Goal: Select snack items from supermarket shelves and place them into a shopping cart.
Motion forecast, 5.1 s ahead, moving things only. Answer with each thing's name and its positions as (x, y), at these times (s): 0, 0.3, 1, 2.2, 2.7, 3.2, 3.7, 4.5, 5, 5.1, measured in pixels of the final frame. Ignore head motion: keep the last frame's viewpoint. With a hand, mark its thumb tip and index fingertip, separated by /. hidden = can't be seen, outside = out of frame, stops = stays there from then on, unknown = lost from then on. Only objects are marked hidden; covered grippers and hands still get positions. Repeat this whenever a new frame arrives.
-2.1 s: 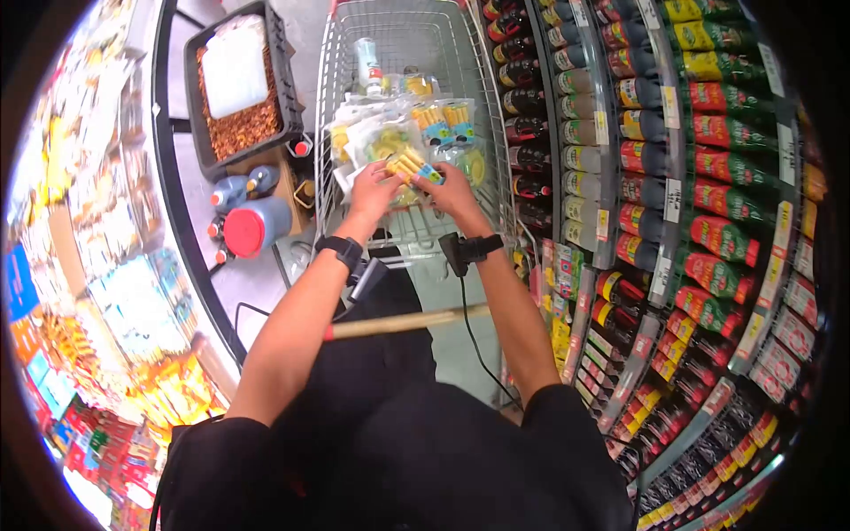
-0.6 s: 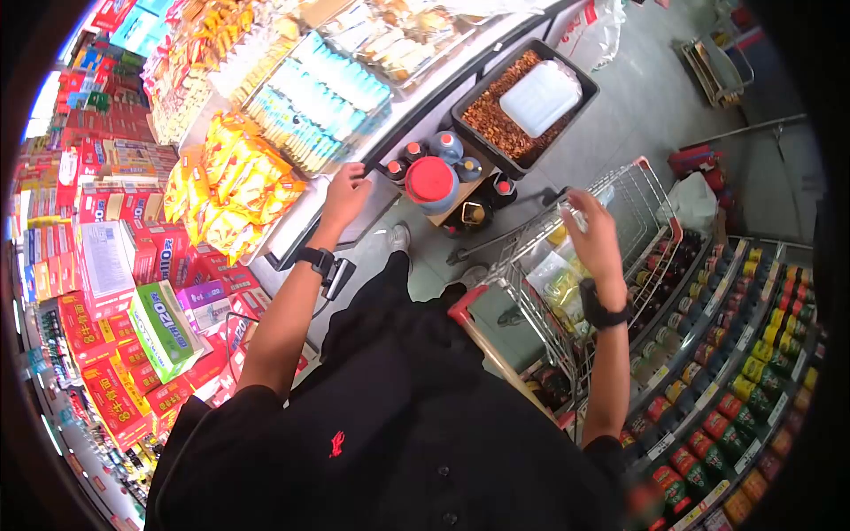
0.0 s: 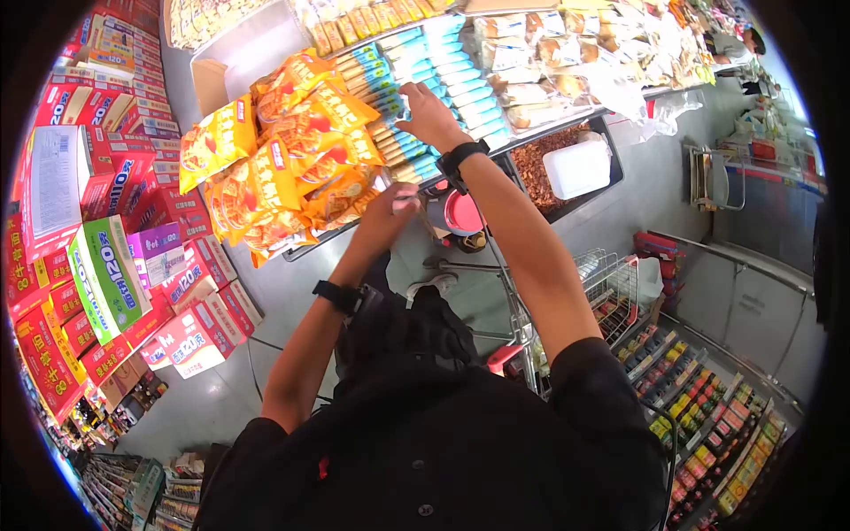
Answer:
bunch of yellow-and-blue snack sticks: (388, 112) (385, 115) (571, 264) (574, 354) hidden hidden hidden hidden hidden hidden
bunch of yellow-and-blue snack sticks: (402, 145) (402, 145) (402, 145) (402, 145) (402, 145) (402, 145) (395, 117) (588, 318) (575, 349) (574, 348)
left hand: (416, 203)/(414, 190) (408, 206)/(409, 193) (564, 259)/(560, 242) (574, 351)/(577, 344) (546, 298)/(548, 285) (418, 151)/(390, 136) (396, 114)/(368, 124) (587, 319)/(589, 306) (571, 348)/(574, 334) (568, 345)/(573, 331)
right hand: (400, 126)/(403, 93) (396, 124)/(393, 101) (566, 287)/(575, 271) (568, 359)/(571, 360) (594, 328)/(604, 313) (410, 130)/(409, 96) (401, 106)/(394, 93) (584, 329)/(583, 324) (572, 356)/(575, 359) (570, 355)/(575, 358)

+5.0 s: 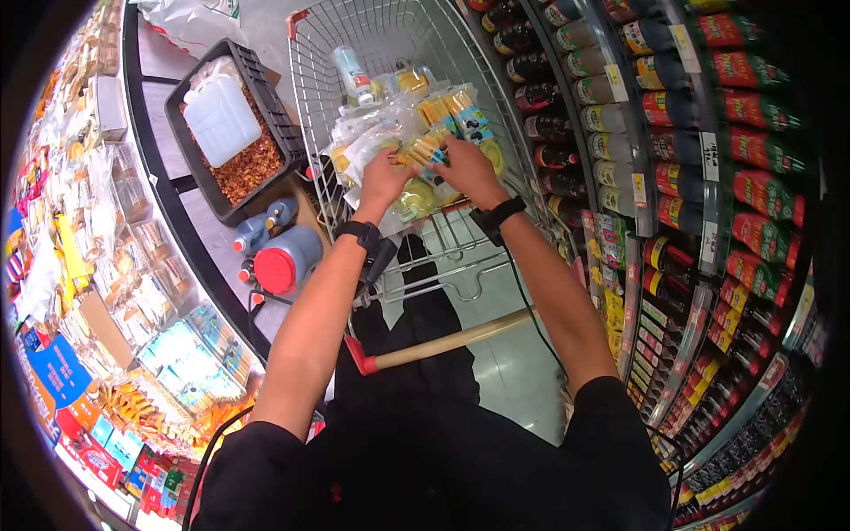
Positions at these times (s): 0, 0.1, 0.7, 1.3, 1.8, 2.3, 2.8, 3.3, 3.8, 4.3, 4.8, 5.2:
bunch of yellow-and-blue snack sticks: hidden hidden hidden (193, 395) (196, 389) (193, 397) (246, 342) (427, 208) (459, 135) (464, 136) hidden hidden
left hand: (415, 166)/(397, 150) (408, 173)/(389, 156) (229, 304)/(218, 293) (204, 421)/(195, 415) (205, 411)/(195, 406) (176, 434)/(165, 424) (238, 406)/(216, 376) (413, 237)/(400, 210) (369, 237)/(363, 223) (309, 289)/(303, 277) (260, 392)/(258, 383) (178, 437)/(172, 436)
right hand: (430, 167)/(444, 152) (431, 168)/(444, 151) (252, 266)/(239, 250) (195, 407)/(180, 402) (198, 401)/(183, 400) (189, 427)/(177, 405) (246, 405)/(232, 369) (437, 228)/(452, 202) (461, 140)/(482, 138) (472, 156)/(488, 137) (234, 309)/(221, 293) (192, 403)/(175, 395)

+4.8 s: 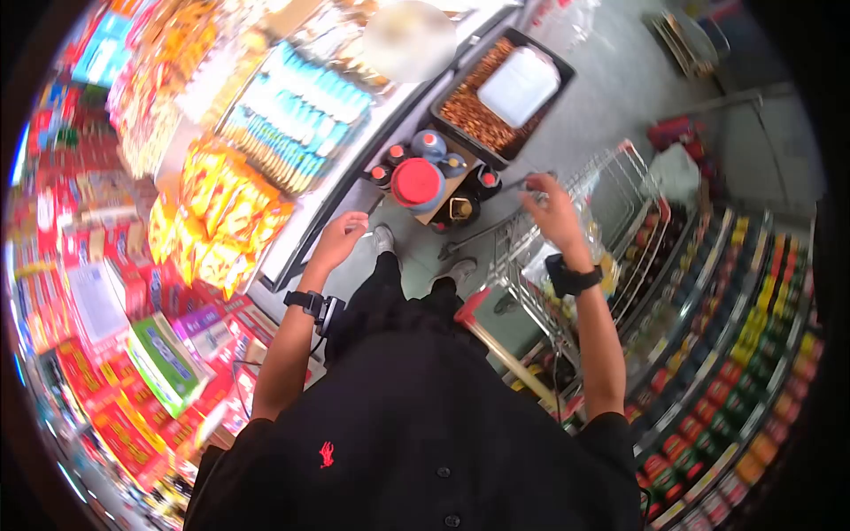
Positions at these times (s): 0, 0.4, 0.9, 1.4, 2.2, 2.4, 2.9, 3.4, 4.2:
bunch of white-and-blue snack sticks: (252, 91) (252, 91) (258, 86) (271, 71) (253, 73) (272, 63) (586, 240) (585, 289) (586, 290)
left hand: (365, 226)/(365, 218) (231, 121)/(225, 110) (245, 111)/(243, 104) (252, 97)/(251, 90) (240, 95)/(236, 55) (257, 92)/(268, 49) (577, 245)/(573, 228) (578, 286)/(565, 271) (572, 271)/(572, 260)
right hand: (523, 198)/(531, 183) (286, 133)/(284, 107) (256, 95)/(260, 73) (276, 68)/(286, 43) (262, 66)/(267, 56) (281, 52)/(284, 35) (587, 255)/(601, 235) (593, 293)/(593, 293) (597, 294)/(608, 292)

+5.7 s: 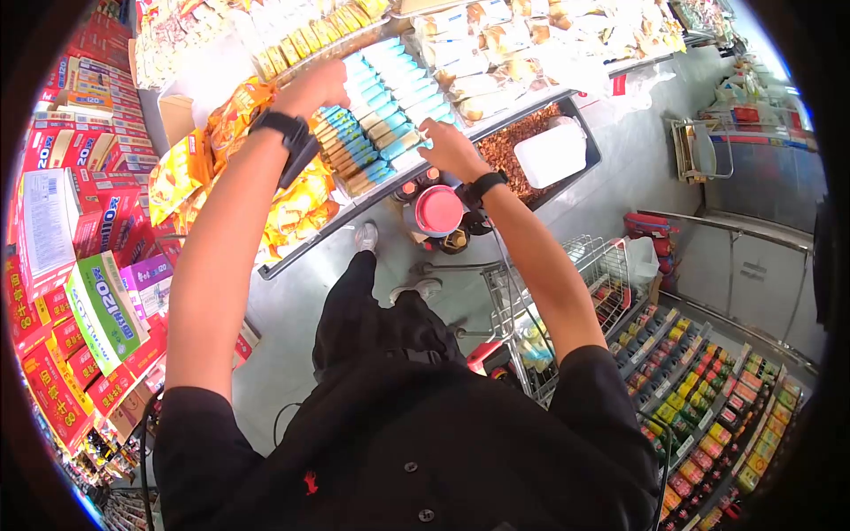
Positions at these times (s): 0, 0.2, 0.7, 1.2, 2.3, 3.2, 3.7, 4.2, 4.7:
bunch of yellow-and-blue snack sticks: hidden (309, 82) (306, 85) (301, 89) (554, 307) (544, 347) (551, 324) stops
left hand: (340, 102)/(335, 83) (292, 87)/(292, 78) (287, 84)/(292, 80) (292, 85)/(291, 85) (558, 313)/(566, 290) (541, 344)/(545, 334) (544, 325)/(546, 306) (555, 352)/(557, 341) (457, 344)/(454, 325)
right hand: (419, 150)/(422, 131) (408, 132)/(411, 112) (323, 111)/(301, 81) (317, 101)/(318, 88) (556, 325)/(562, 307) (547, 358)/(554, 351) (556, 336)/(563, 329) (563, 364)/(570, 356) (556, 364)/(564, 353)

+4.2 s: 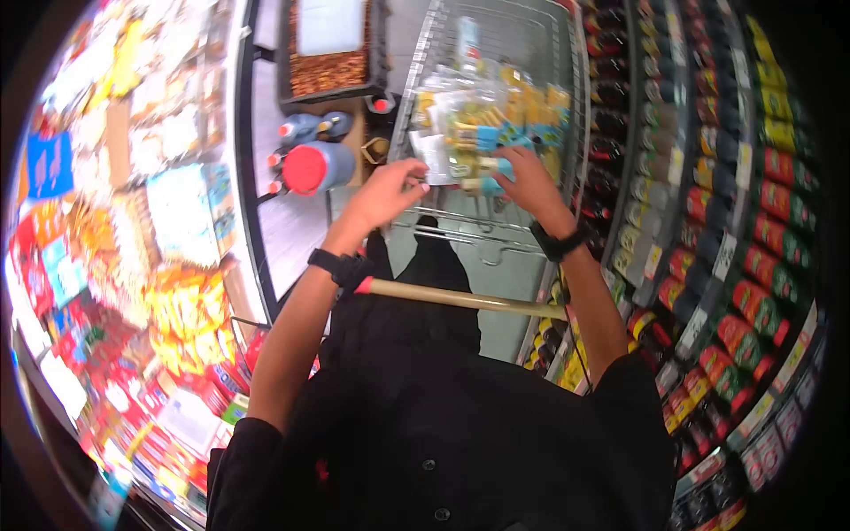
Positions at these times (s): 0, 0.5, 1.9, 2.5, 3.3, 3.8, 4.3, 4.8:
bunch of yellow-and-blue snack sticks: (201, 252) (201, 252) (201, 252) (198, 251) (200, 288) (327, 335) (526, 164) (517, 113)
left hand: (424, 188)/(424, 170) (293, 299)/(287, 284) (202, 290)/(193, 282) (212, 257)/(201, 258) (198, 305)/(196, 279) (308, 333)/(314, 309) (470, 222)/(464, 206) (390, 250)/(386, 239)
right hand: (496, 174)/(498, 154) (402, 218)/(394, 196) (191, 250)/(175, 250) (193, 241)/(189, 244) (183, 293)/(182, 270) (332, 343)/(341, 317) (537, 162)/(537, 162) (518, 119)/(538, 125)

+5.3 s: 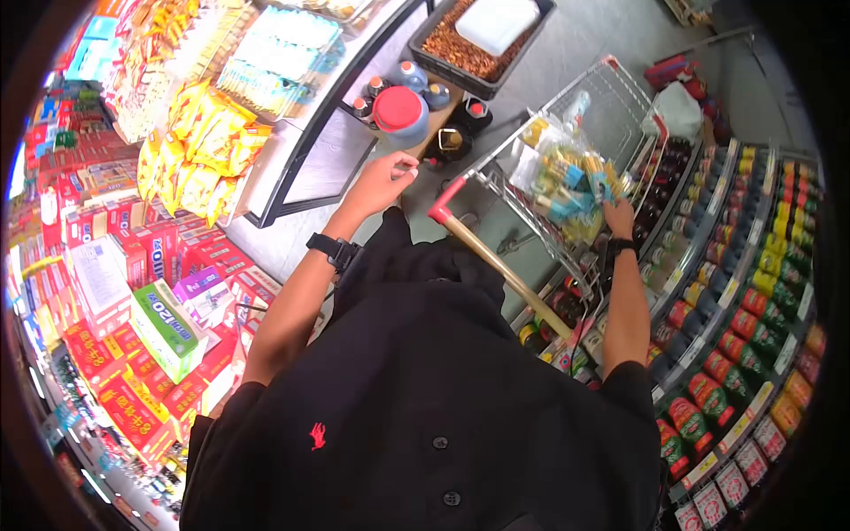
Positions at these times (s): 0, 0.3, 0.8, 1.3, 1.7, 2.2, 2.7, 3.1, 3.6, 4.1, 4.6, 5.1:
bunch of yellow-and-blue snack sticks: (271, 95) (271, 95) (271, 95) (269, 94) (271, 92) (276, 64) (510, 96) (579, 195) (577, 186) (585, 186) hidden hidden
left hand: (413, 174)/(413, 166) (316, 140)/(311, 132) (280, 105)/(254, 100) (272, 103)/(253, 94) (266, 103)/(258, 95) (267, 74)/(254, 60) (501, 87)/(501, 72) (587, 190)/(581, 181) (585, 180)/(574, 173) (576, 172)/(567, 164) (379, 66)/(368, 59) (270, 96)/(246, 94)
right hand: (603, 197)/(615, 193) (501, 101)/(506, 84) (268, 83)/(259, 76) (267, 80)/(261, 79) (266, 83)/(260, 83) (277, 58)/(264, 46) (524, 101)/(533, 98) (592, 200)/(593, 204) (590, 191)/(596, 195) (602, 197)/(609, 199) (430, 57)/(435, 47) (266, 82)/(256, 76)

